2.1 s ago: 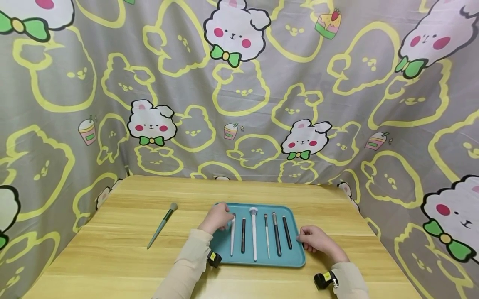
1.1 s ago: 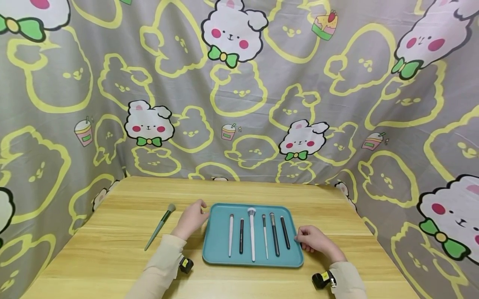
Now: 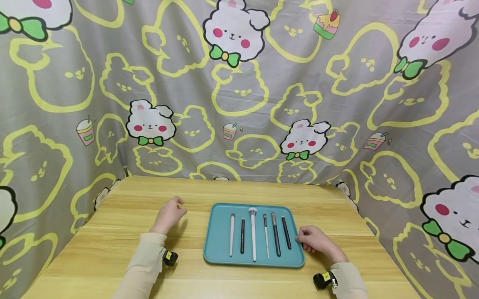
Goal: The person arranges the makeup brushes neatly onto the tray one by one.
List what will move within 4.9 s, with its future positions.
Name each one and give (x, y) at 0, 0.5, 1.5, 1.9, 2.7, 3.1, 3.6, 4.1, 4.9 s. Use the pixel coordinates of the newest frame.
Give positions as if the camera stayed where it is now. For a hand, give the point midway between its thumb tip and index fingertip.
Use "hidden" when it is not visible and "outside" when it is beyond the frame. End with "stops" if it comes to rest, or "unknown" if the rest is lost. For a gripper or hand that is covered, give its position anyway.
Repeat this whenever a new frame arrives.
green-handled makeup brush: hidden hidden (163, 226) (163, 226) (165, 225) (167, 224) (173, 220) (180, 217) (190, 215)
left hand: (183, 209) (175, 209) (164, 219) (164, 220) (165, 222) (167, 219) (176, 215) (183, 212) (192, 208)

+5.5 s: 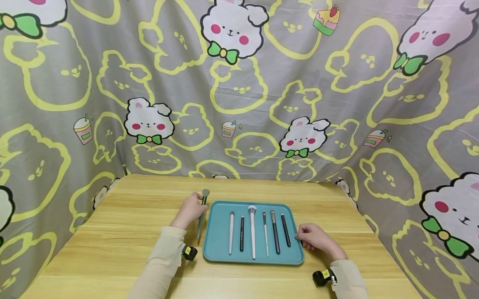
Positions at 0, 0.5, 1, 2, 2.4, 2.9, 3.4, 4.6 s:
green-handled makeup brush: (201, 214) (208, 217) (213, 220) (217, 225) stops
left hand: (203, 204) (209, 206) (215, 210) (219, 215) stops

